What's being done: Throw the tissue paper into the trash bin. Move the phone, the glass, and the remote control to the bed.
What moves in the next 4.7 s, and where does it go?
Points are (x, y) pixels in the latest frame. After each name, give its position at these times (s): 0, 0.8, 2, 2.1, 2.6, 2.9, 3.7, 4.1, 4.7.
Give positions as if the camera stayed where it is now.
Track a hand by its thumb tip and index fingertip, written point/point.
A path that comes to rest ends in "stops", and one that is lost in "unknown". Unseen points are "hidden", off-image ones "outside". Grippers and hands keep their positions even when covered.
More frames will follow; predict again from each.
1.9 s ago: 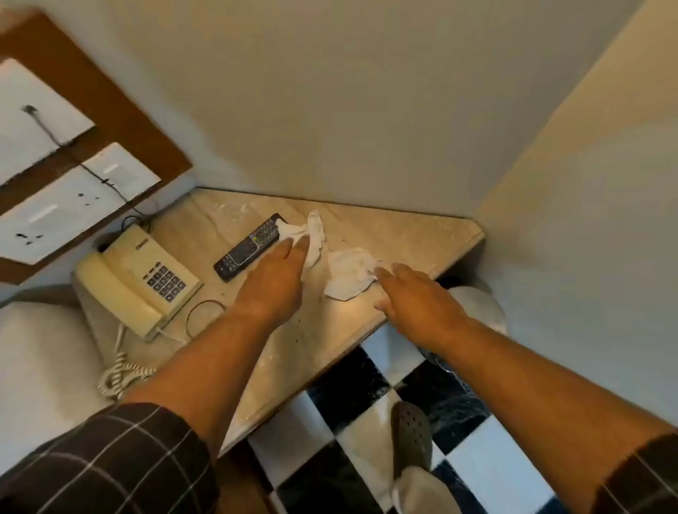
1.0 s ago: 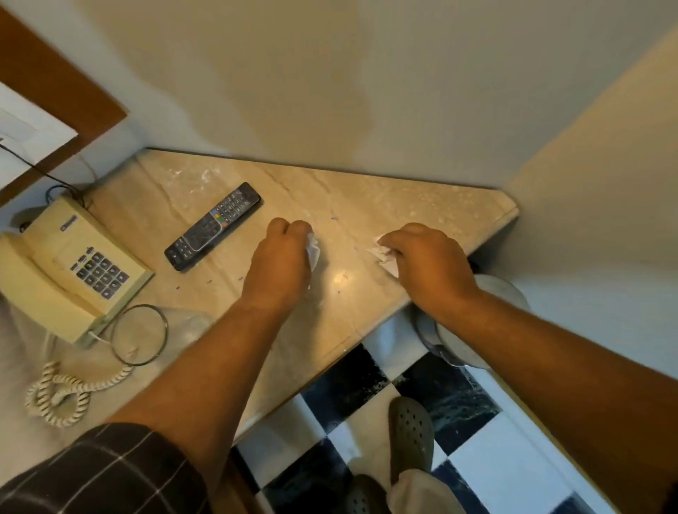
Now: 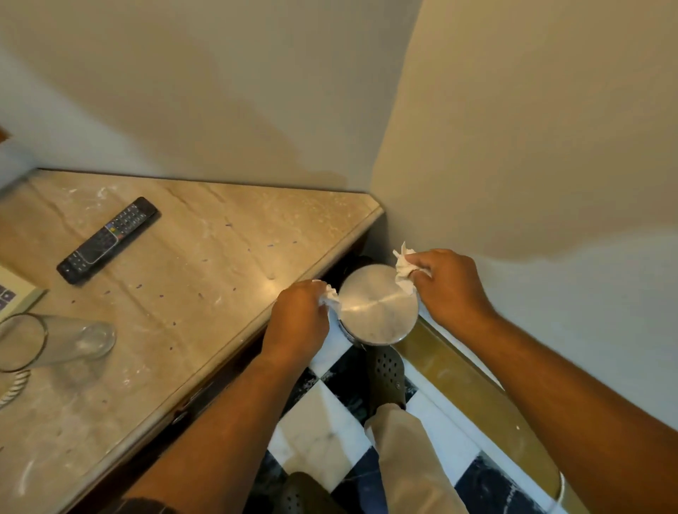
crumpled white tissue: (332, 299) (375, 325) hidden hidden hidden hidden hidden hidden hidden
crumpled white tissue: (406, 268) (415, 318) hidden hidden hidden hidden hidden hidden hidden
clear drinking glass: (51, 340) (51, 340) (51, 340) (51, 340) (51, 340) (51, 340) (51, 340) (48, 327) (5, 290)
cream corded telephone: (13, 294) (13, 294) (13, 294) (13, 294) (13, 294) (13, 294) (13, 294) outside outside
left hand: (320, 299)/(324, 285) (366, 324)/(366, 317) (339, 335)/(317, 315) (329, 339)/(306, 316) (209, 398)/(181, 362) (132, 481)/(99, 442) outside outside outside
right hand: (416, 270)/(408, 252) (423, 320)/(418, 308) (407, 315)/(410, 298) (399, 312)/(403, 289) (274, 356)/(284, 308) (180, 422)/(189, 366) (3, 384)/(33, 289) (3, 371)/(21, 304) outside

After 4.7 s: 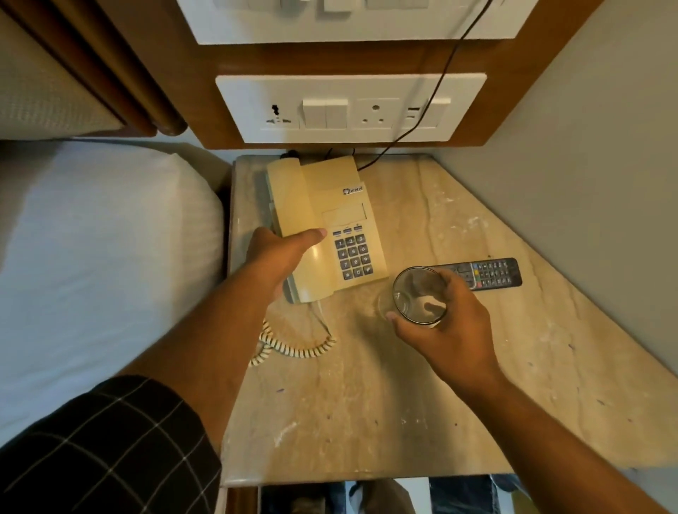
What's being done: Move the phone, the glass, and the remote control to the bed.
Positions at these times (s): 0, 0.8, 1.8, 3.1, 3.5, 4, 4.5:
clear drinking glass: (415, 298) (444, 310) (384, 300) outside outside stops
cream corded telephone: (326, 226) (327, 217) (346, 223) stops
black remote control: (468, 276) (468, 276) (238, 297) outside outside outside outside
left hand: (327, 227)/(293, 233) (414, 245)/(396, 205) (261, 314)/(230, 302) outside outside outside (236, 288)/(218, 282)
right hand: (386, 317)/(419, 269) (418, 333)/(452, 279) (345, 345)/(377, 268) outside outside (34, 498)/(87, 405) (342, 290)/(366, 271)

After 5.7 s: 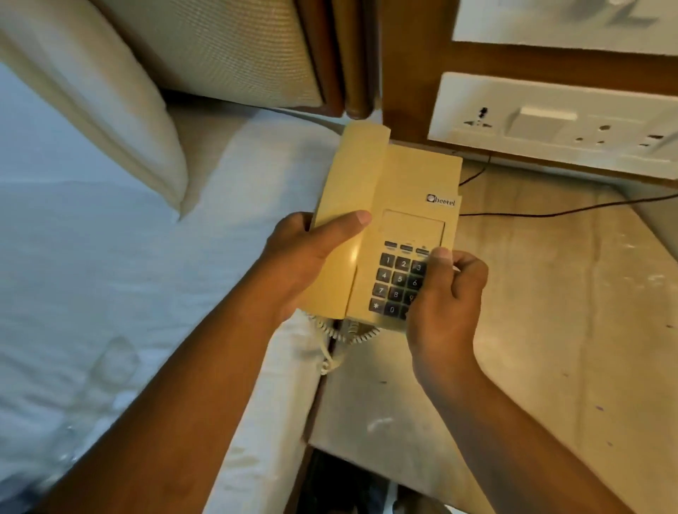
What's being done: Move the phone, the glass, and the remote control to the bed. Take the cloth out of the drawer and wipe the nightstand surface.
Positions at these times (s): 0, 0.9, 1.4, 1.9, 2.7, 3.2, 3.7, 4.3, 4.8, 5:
cream corded telephone: (381, 228) (217, 269) (233, 274) (214, 268) stops
wooden drawer: hidden hidden hidden hidden (407, 476) (430, 469) (429, 482) outside outside outside
left hand: (367, 214)/(351, 224) (170, 262)/(169, 268) (185, 270)/(182, 277) (295, 369)/(253, 291) outside/(369, 417) (419, 497)/(387, 401) (418, 496)/(387, 402) outside/(392, 486) outside outside
right hand: (448, 248)/(441, 255) (230, 285)/(230, 292) (248, 293)/(246, 297) (365, 342)/(376, 335) outside/(435, 487) (411, 501)/(428, 469) outside/(423, 497) outside outside outside

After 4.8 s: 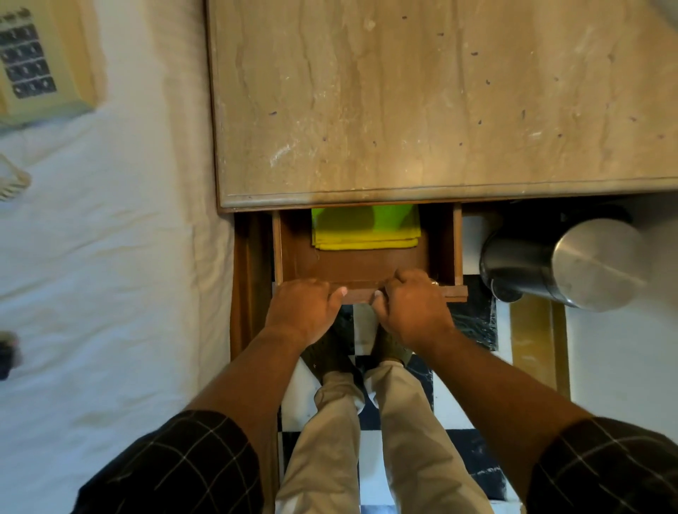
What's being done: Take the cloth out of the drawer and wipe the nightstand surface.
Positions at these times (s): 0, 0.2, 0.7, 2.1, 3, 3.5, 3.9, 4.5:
wooden drawer: (369, 267) (368, 272) (369, 280) (367, 270) (368, 224) (376, 226) stops
folded yellow cloth: (366, 227) (366, 227) (366, 230) (395, 124) (395, 124) (395, 126) (388, 128) (554, 141)
left hand: (343, 285)/(327, 299) (349, 286)/(331, 304) (327, 226)/(314, 228) (310, 247)/(283, 257) (267, 187)/(303, 203) (319, 160)/(302, 142) (305, 130)/(291, 100) (413, 97)/(402, 46)
right hand: (377, 293)/(387, 293) (373, 284)/(391, 302) (399, 220)/(408, 227) (446, 242)/(442, 264) (455, 169)/(418, 197) (395, 133)/(395, 130) (356, 153)/(339, 122) (520, 107)/(541, 88)

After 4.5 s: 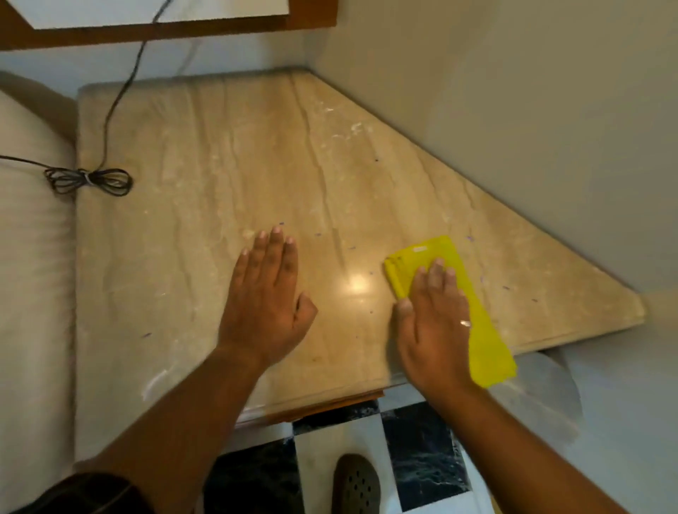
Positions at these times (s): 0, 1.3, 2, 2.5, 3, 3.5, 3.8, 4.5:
folded yellow cloth: (449, 309) (431, 269) (477, 269) (602, 309) (605, 317) (583, 313) (597, 310) (568, 303)
left hand: (303, 295)/(287, 246) (360, 264)/(353, 218) (369, 261)/(365, 213) (374, 261)/(370, 213) (369, 263)/(367, 215) (369, 267)/(368, 214) (371, 266)/(365, 224) (377, 267)/(371, 217)
right hand: (405, 301)/(422, 271) (415, 245)/(449, 222) (465, 252)/(488, 228) (608, 292)/(643, 297) (602, 299)/(644, 319) (575, 293)/(621, 304) (591, 287)/(638, 295) (565, 278)/(578, 274)

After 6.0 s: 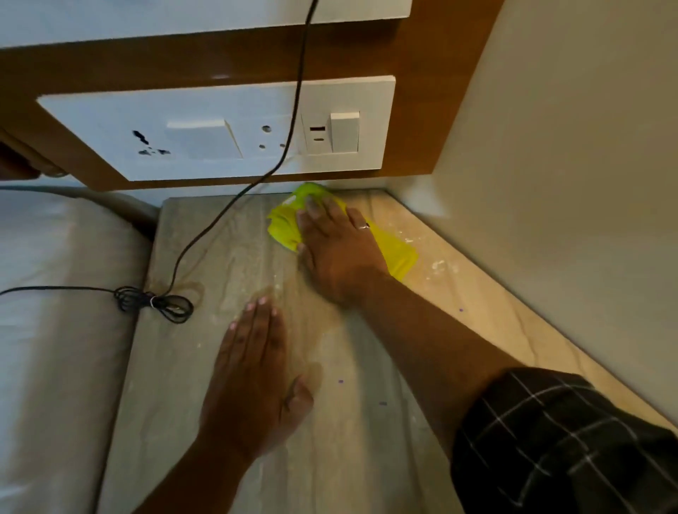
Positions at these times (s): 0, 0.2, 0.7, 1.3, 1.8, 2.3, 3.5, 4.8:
folded yellow cloth: (339, 233) (391, 241) (401, 270) (633, 478) (525, 417) outside outside (500, 431)
left hand: (301, 382)/(273, 315) (297, 383)/(270, 317) (296, 384)/(270, 315) (300, 382)/(271, 317) (394, 393)/(396, 328) (436, 417)/(439, 351) (437, 423)/(440, 352) (359, 374)/(346, 320)
right hand: (303, 246)/(304, 214) (356, 236)/(374, 209) (352, 273)/(364, 241) (590, 437)/(619, 426) (473, 399)/(491, 360) outside (551, 508)/(596, 467) (484, 397)/(531, 378)

